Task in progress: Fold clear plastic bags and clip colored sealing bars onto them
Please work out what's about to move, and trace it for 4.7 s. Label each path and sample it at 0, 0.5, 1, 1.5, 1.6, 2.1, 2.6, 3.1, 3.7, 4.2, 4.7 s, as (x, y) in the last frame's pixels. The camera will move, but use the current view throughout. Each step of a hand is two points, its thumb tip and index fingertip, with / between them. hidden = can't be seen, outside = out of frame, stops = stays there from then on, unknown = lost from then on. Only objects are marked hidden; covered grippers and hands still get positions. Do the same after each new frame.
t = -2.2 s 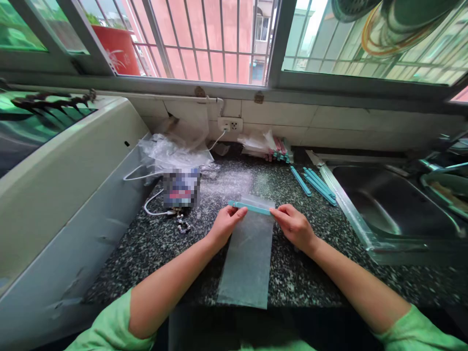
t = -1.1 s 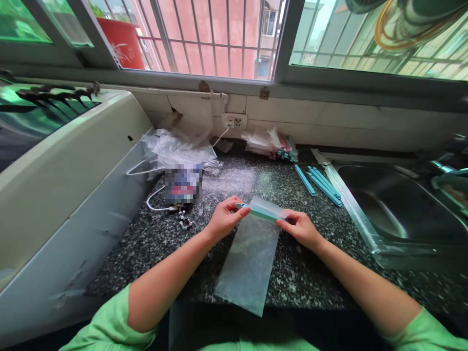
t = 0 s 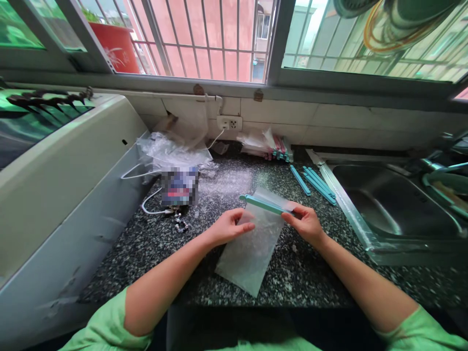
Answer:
small folded clear plastic bag: (252, 244) (245, 239) (244, 239) (244, 248) (243, 248) (242, 243) (255, 162) (268, 136) (265, 138) (270, 139) (270, 139)
teal sealing bar: (264, 205) (250, 203) (248, 204) (256, 208) (256, 209) (252, 203) (278, 150) (290, 139) (284, 146) (288, 149) (288, 149)
large clear plastic bag: (178, 141) (178, 141) (178, 141) (178, 141) (178, 141) (178, 141) (178, 141) (178, 141) (178, 141) (178, 141) (190, 151)
left hand: (256, 226)/(252, 225) (246, 207)/(244, 207) (245, 206)/(244, 212) (250, 213)/(248, 218) (249, 212)/(248, 215) (247, 210)/(245, 212) (237, 169)/(235, 174) (251, 147)/(242, 138) (255, 159)/(256, 153) (218, 159)/(220, 157) unknown
right hand: (281, 214)/(281, 217) (264, 230)/(265, 231) (271, 220)/(272, 216) (277, 213)/(275, 212) (276, 214)/(275, 211) (274, 211)/(272, 206) (284, 168)/(284, 168) (287, 154)/(288, 156) (278, 151)/(279, 159) (227, 165)/(230, 167) (208, 173)/(208, 171)

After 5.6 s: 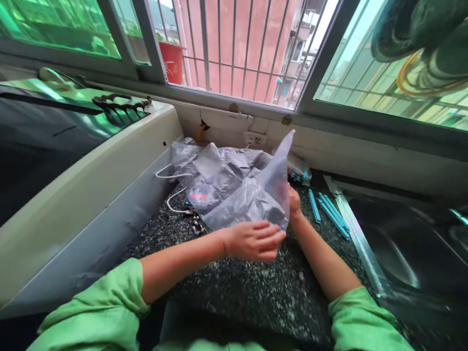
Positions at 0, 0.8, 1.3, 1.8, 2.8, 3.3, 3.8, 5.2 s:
large clear plastic bag: (245, 190) (276, 244) (233, 252) (220, 249) (239, 241) (242, 235) (239, 234) (237, 248)
left hand: (271, 251)/(273, 253) (238, 327)/(253, 341) unknown

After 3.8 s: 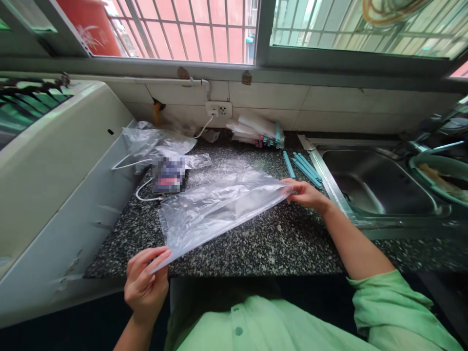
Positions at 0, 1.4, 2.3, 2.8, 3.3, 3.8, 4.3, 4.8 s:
large clear plastic bag: (217, 208) (217, 220) (247, 217) (246, 217) (234, 191) (235, 175) (233, 182) (237, 192)
right hand: (284, 199)/(283, 199) (286, 185)/(282, 185) (279, 212)/(272, 212) (277, 199)/(268, 198) (272, 193)/(274, 199) (270, 190)/(273, 196) (270, 193)/(269, 196) (254, 210)/(252, 205)

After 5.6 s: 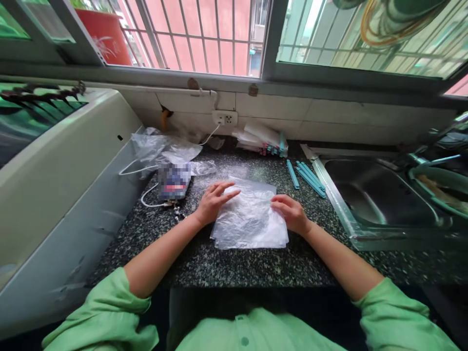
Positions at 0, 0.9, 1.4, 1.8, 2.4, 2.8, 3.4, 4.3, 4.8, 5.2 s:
large clear plastic bag: (250, 214) (244, 190) (246, 194) (244, 204) (243, 230) (241, 239) (246, 240) (241, 213) (241, 214) (243, 231)
left hand: (227, 197)/(238, 192) (230, 200)/(223, 211) (237, 206)/(240, 196) (256, 241)/(252, 228) (241, 197)/(236, 187) (239, 203)/(233, 203) (238, 199)/(234, 205) (236, 200)/(237, 201) (236, 199)/(235, 196) (238, 201)/(239, 205)
right hand: (275, 207)/(267, 205) (270, 197)/(273, 206) (269, 202)/(276, 208) (269, 204)/(275, 206) (260, 200)/(258, 197) (254, 202)/(258, 208) (261, 201)/(262, 206) (252, 215)/(255, 218) (254, 213)/(255, 211) (257, 205)/(260, 206)

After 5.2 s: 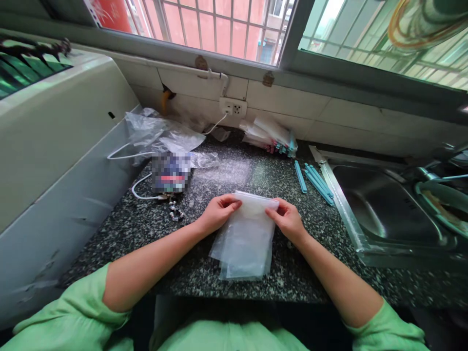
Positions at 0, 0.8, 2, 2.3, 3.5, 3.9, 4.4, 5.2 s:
large clear plastic bag: (246, 236) (244, 223) (242, 230) (236, 228) (236, 232) (234, 231) (233, 232) (230, 232)
teal sealing bar: (300, 175) (300, 175) (300, 175) (301, 175) (246, 197) stops
left hand: (244, 202)/(243, 206) (246, 205)/(242, 205) (244, 203)/(240, 204) (241, 203)/(240, 202) (236, 202)/(235, 203) (241, 198)/(238, 201) (239, 205)/(237, 201) (231, 186)/(230, 198)
right hand: (264, 208)/(266, 210) (261, 211)/(263, 215) (301, 183)/(308, 184) (304, 184)/(305, 187) (266, 207)/(265, 204) (264, 208)/(263, 206) (265, 207)/(263, 205) (262, 210)/(261, 208)

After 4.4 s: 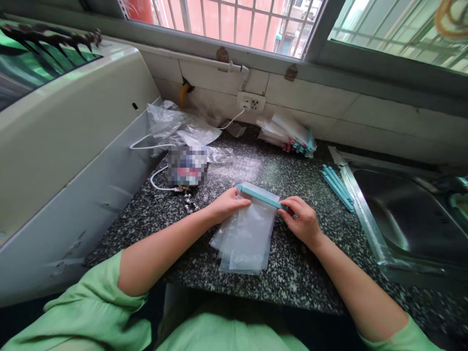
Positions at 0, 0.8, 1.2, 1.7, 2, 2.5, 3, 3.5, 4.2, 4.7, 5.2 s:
large clear plastic bag: (246, 230) (245, 230) (247, 232) (246, 230) (248, 230) (246, 229) (246, 226) (246, 224) (246, 225) (248, 222) (258, 217)
teal sealing bar: (260, 197) (261, 199) (262, 200) (261, 199) (261, 199) (261, 198) (263, 196) (284, 198) (295, 200) (295, 200) (311, 191)
left hand: (255, 203)/(252, 200) (248, 183)/(245, 195) (247, 184)/(246, 197) (245, 183)/(244, 196) (246, 183)/(244, 196) (243, 180)/(244, 194) (241, 178)/(242, 190) (239, 177)/(241, 189) (238, 176)/(242, 189) (245, 181)/(245, 187) (250, 200)/(252, 189)
right hand: (280, 208)/(278, 205) (277, 210)/(276, 209) (279, 209)/(276, 208) (280, 208)/(276, 207) (282, 208)/(278, 206) (283, 207)/(279, 205) (287, 205)/(284, 203) (288, 203)/(288, 198) (297, 202)/(295, 197) (286, 203)/(290, 199) (304, 190)/(309, 189)

